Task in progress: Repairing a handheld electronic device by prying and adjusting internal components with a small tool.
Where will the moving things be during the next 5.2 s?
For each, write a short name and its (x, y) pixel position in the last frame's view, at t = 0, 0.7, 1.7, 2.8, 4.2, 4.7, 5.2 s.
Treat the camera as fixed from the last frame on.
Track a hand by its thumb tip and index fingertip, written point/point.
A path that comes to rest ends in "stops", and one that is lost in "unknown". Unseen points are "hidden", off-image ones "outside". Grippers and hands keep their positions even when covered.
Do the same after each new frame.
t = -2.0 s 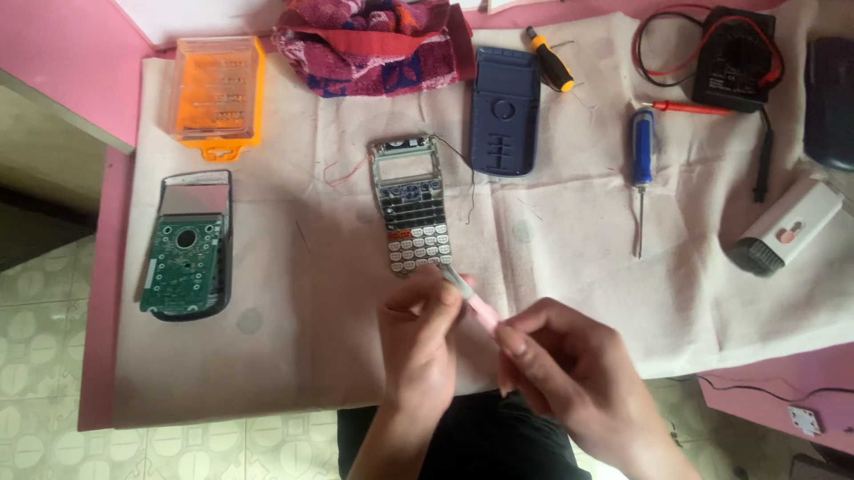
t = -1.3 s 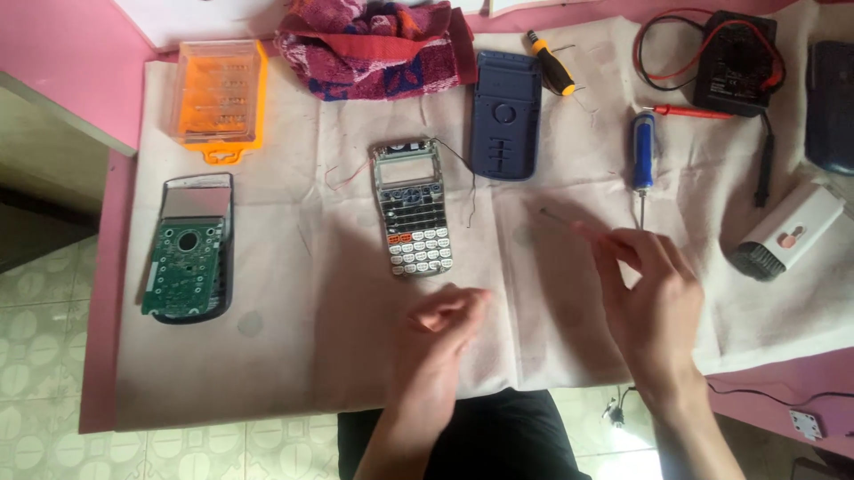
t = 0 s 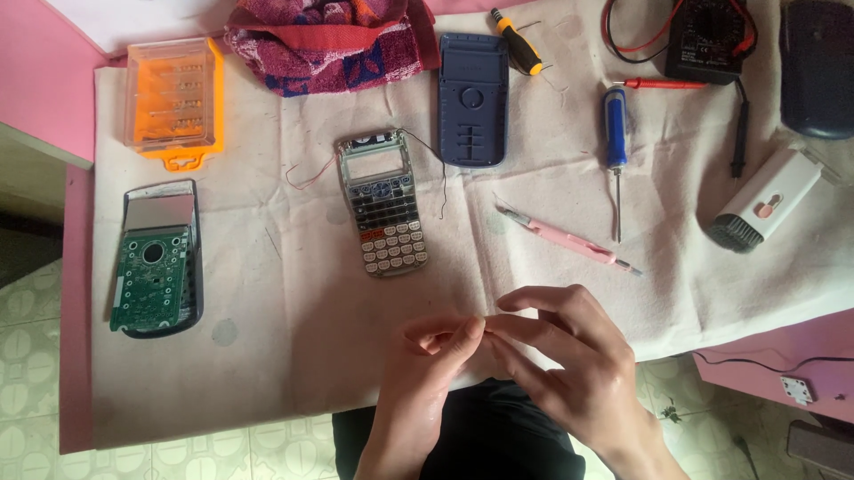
left hand: (484, 322)/(488, 342) (484, 327)/(492, 348) (398, 305)/(420, 304) (354, 296)/(382, 290) stops
right hand: (497, 341)/(490, 317) (496, 349)/(493, 323) (435, 208)/(427, 200) (420, 199)/(399, 190) (407, 195)/(413, 187) (415, 181)/(419, 175) (408, 193)/(411, 184)

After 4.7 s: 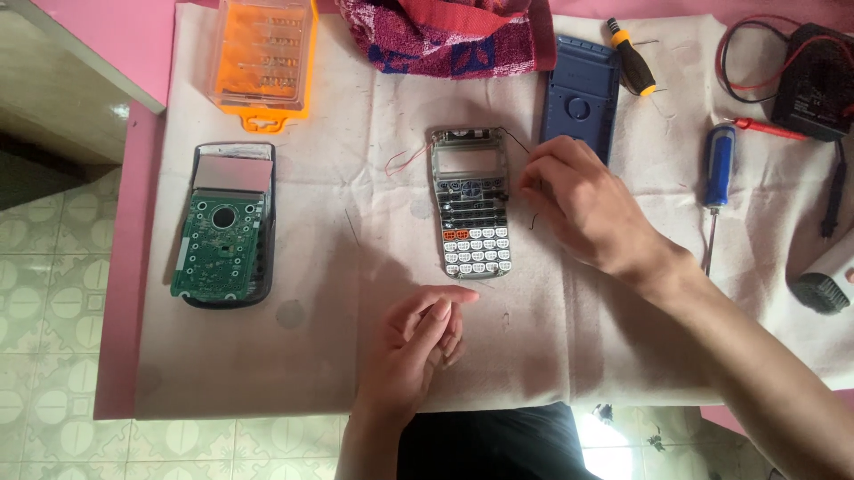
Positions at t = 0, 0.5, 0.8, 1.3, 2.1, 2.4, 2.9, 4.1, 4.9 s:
pink-handled craft knife: (661, 274) (661, 274) (661, 274) (661, 274) (664, 269) (637, 312) (599, 366) (540, 401) (679, 277)
small black calculator key: hidden hidden hidden hidden (496, 326) (504, 313) (509, 311) hidden hidden
left hand: (447, 305)/(475, 301) (448, 304)/(475, 300) (448, 306)/(475, 300) (514, 336)/(517, 325) (492, 329)/(492, 315) (499, 317)/(504, 298) (507, 320)/(518, 302) (468, 315)/(486, 326) (599, 434)/(574, 427)
right hand: (521, 190)/(524, 184) (508, 201)/(513, 192) (508, 202)/(514, 193) (538, 350)/(539, 319) (684, 287)/(689, 269) (642, 354)/(665, 313) (622, 384)/(572, 327) (564, 443)/(537, 372) (596, 443)/(582, 402)

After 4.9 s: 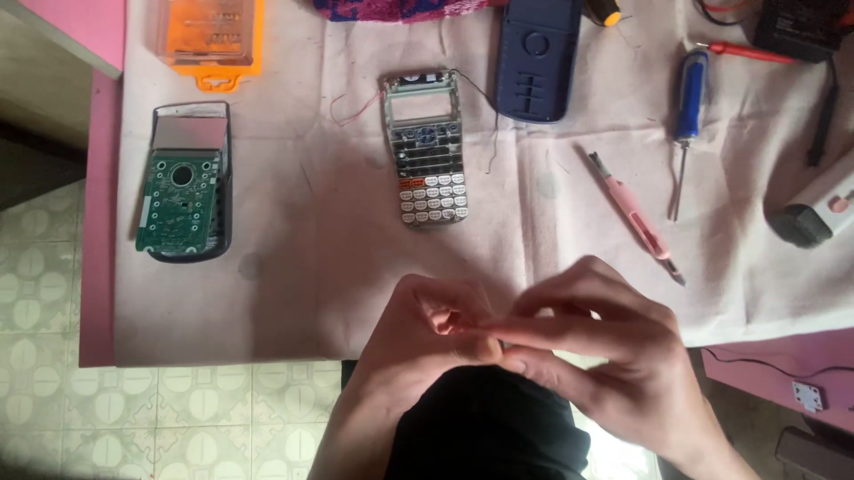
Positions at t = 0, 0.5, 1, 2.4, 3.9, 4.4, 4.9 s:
small black calculator key: hidden hidden (448, 135) hidden hidden hidden (456, 201)
left hand: (500, 345)/(491, 347) (490, 284)/(488, 287) (404, 209)/(409, 200) (399, 211)/(403, 213) (396, 215)/(400, 212) (396, 217)/(402, 214) (430, 236)/(444, 221)
right hand: (508, 359)/(493, 320) (501, 290)/(498, 273) (457, 139)/(454, 125) (443, 142)/(437, 137) (442, 136)/(444, 136) (446, 139)/(446, 137) (476, 196)/(466, 198)

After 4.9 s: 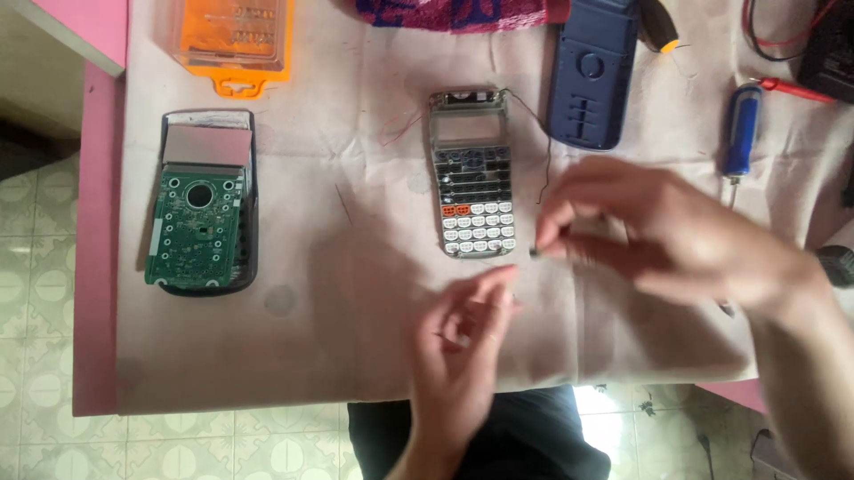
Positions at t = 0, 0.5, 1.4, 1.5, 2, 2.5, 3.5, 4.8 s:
pink-handled craft knife: (691, 253) (691, 253) (597, 366) (581, 370) (560, 398) (689, 262) (709, 218) hidden
small black calculator key: (535, 252) (535, 278) (535, 331) (523, 334) (507, 327) (491, 320) hidden hidden
left hand: (504, 289)/(512, 268) (524, 306)/(523, 290) (538, 340)/(540, 328) (529, 343)/(533, 329) (483, 343)/(494, 337) (488, 323)/(498, 350) (581, 353)/(568, 356) (426, 279)/(451, 279)
right hand: (558, 249)/(548, 250) (556, 321)/(552, 297) (622, 400)/(603, 347) (606, 402)/(583, 356) (591, 436)/(574, 386) (696, 284)/(694, 265) (600, 363)/(593, 342) (496, 181)/(494, 166)

